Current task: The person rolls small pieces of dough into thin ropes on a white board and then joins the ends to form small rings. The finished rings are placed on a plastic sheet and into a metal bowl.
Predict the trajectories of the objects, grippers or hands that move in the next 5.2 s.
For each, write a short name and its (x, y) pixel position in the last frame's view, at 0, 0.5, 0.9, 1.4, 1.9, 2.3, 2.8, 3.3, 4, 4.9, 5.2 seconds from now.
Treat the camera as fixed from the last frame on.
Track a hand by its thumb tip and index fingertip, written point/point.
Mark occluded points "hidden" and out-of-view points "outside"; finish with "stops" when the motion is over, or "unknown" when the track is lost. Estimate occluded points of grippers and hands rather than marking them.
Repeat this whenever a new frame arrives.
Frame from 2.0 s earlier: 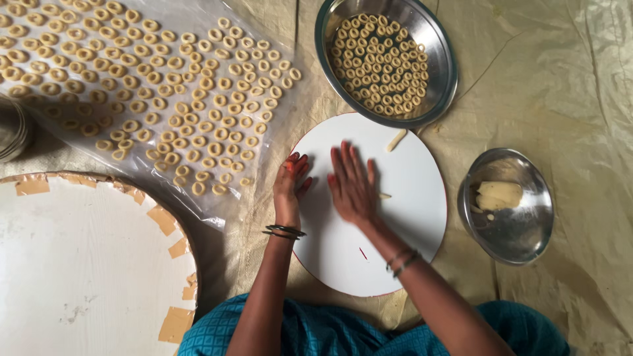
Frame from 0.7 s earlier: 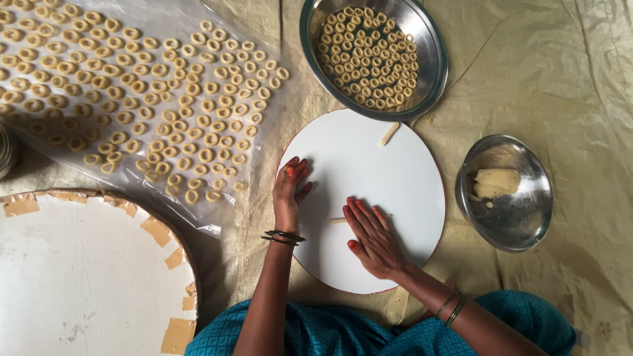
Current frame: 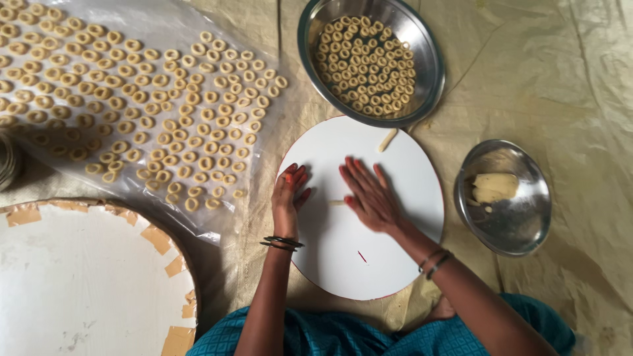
long thin dough rope: (360, 202) (365, 211) (354, 187) (369, 205) (358, 181) (359, 215) (351, 179) (351, 196) (355, 192) (361, 212) (349, 179)
right hand: (345, 198)/(342, 167) (364, 202)/(362, 172) (336, 161)/(335, 131) (389, 185)/(379, 163) (317, 149)/(319, 120) (322, 222)/(325, 192) (310, 140)/(317, 114) (341, 158)/(341, 135) (349, 158)/(353, 134) (323, 217)/(326, 186) (307, 141)/(313, 115)

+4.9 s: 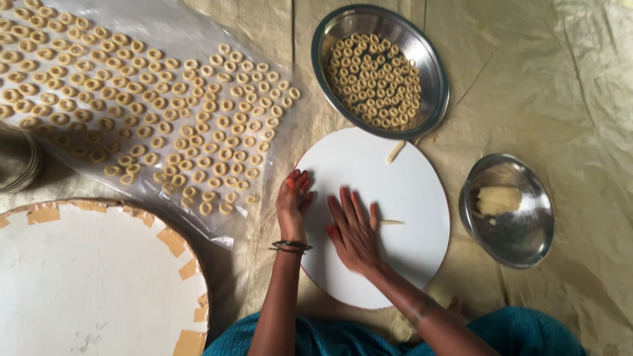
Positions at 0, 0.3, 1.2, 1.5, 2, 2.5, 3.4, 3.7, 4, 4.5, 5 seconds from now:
long thin dough rope: (368, 222) (356, 189) (360, 199) (357, 195) (362, 221) (354, 189) (359, 197) (358, 196) (357, 201) (345, 180) (345, 204)
left hand: (288, 179)/(297, 171) (285, 181)/(295, 172) (288, 179)/(297, 170) (287, 178)/(298, 170) (287, 178)/(296, 169) (283, 178)/(294, 168) (351, 215)/(331, 181) (359, 225)/(333, 189) (364, 239)/(340, 201) (352, 192)/(326, 160) (357, 239)/(339, 204)
right hand: (331, 227)/(333, 196) (315, 151)/(321, 127) (331, 174)/(333, 147) (329, 167)/(330, 140) (328, 229)/(329, 200) (314, 155)/(319, 130) (384, 208)/(394, 189) (380, 207)/(390, 188) (380, 197)/(390, 181) (381, 198)/(388, 182) (395, 197)/(392, 179)

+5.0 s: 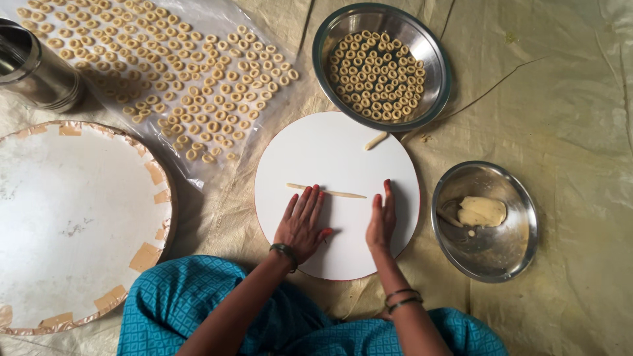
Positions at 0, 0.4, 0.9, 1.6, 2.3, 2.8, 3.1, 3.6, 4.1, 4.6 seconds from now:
long thin dough rope: (326, 192) (328, 166) (320, 197) (321, 182) (322, 175) (323, 188) (326, 167) (322, 199) (325, 166) (319, 202)
left hand: (332, 228)/(321, 192) (344, 172)/(324, 139) (342, 238)/(331, 199) (355, 214)/(340, 176) (367, 190)/(349, 155) (336, 210)/(320, 173) (344, 164)/(322, 134) (331, 226)/(315, 190) (327, 160)/(306, 126) (318, 229)/(300, 189)
right hand: (378, 195)/(387, 181) (399, 201)/(391, 183) (399, 199)/(388, 182) (396, 197)/(385, 181) (395, 197)/(384, 182) (391, 194)/(382, 179) (389, 195)/(382, 180) (385, 193)/(379, 180) (381, 195)/(377, 183) (377, 192)/(373, 180)

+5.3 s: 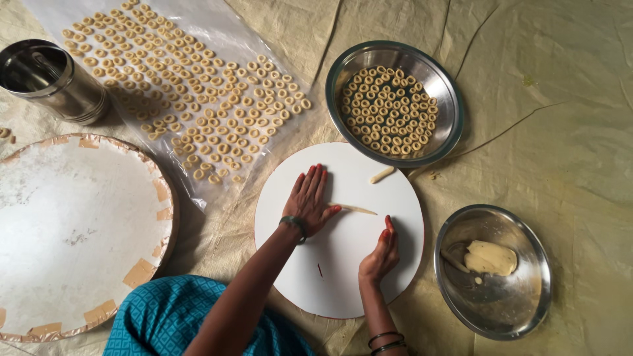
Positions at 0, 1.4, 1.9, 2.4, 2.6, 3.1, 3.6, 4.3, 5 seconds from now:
long thin dough rope: (335, 206) (329, 223) (331, 211) (331, 214) (328, 232) (332, 205) (329, 226) (333, 201) (332, 208)
left hand: (340, 206)/(322, 170) (341, 249)/(327, 208) (355, 227)/(343, 191) (355, 229)/(343, 192) (347, 270)/(336, 229) (365, 216)/(355, 181) (354, 266)/(350, 225) (348, 198)/(330, 164) (329, 200)/(314, 167)

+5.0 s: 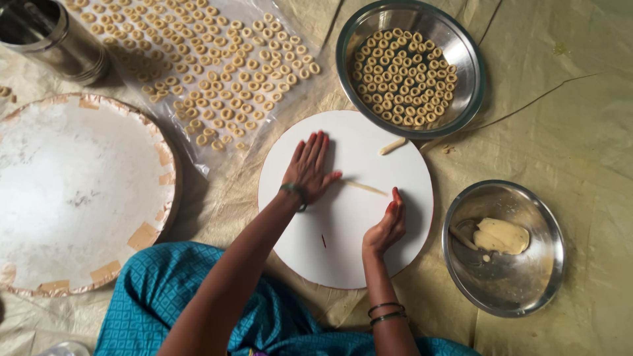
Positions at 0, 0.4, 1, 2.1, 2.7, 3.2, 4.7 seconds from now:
long thin dough rope: (343, 180) (343, 180) (335, 199) (339, 180) (336, 195) (339, 195) (345, 191)
left hand: (341, 171)/(325, 136) (341, 183)/(333, 140) (340, 220)/(331, 177) (387, 202)/(373, 163) (383, 240)/(368, 197) (386, 245)/(375, 200) (363, 224)/(348, 181)
right hand: (395, 202)/(395, 189) (396, 200)/(396, 187) (395, 203)/(394, 189) (483, 205)/(465, 176) (470, 195)/(451, 168) (469, 194)/(450, 168) (465, 195)/(446, 170)

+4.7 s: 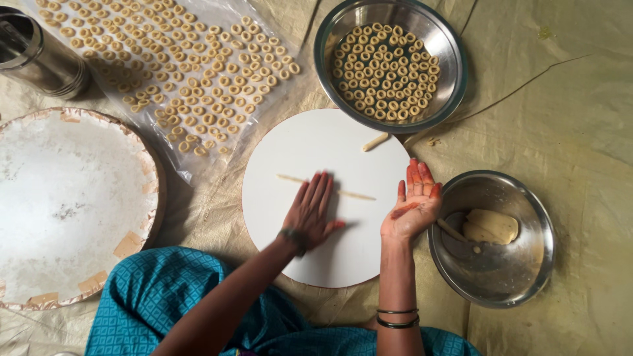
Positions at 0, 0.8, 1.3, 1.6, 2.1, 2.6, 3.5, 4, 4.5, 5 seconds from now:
long thin dough rope: (326, 189) (324, 187) (328, 172) (324, 185) (328, 165) (324, 188) (326, 183) (326, 183) (329, 175) (326, 182)
left hand: (346, 221)/(330, 178) (327, 219)/(314, 177) (330, 182)/(314, 143) (311, 210)/(298, 168) (326, 173)/(313, 130) (321, 229)/(311, 183) (347, 217)/(331, 178) (364, 227)/(352, 185) (376, 208)/(365, 168) (372, 227)/(366, 184)

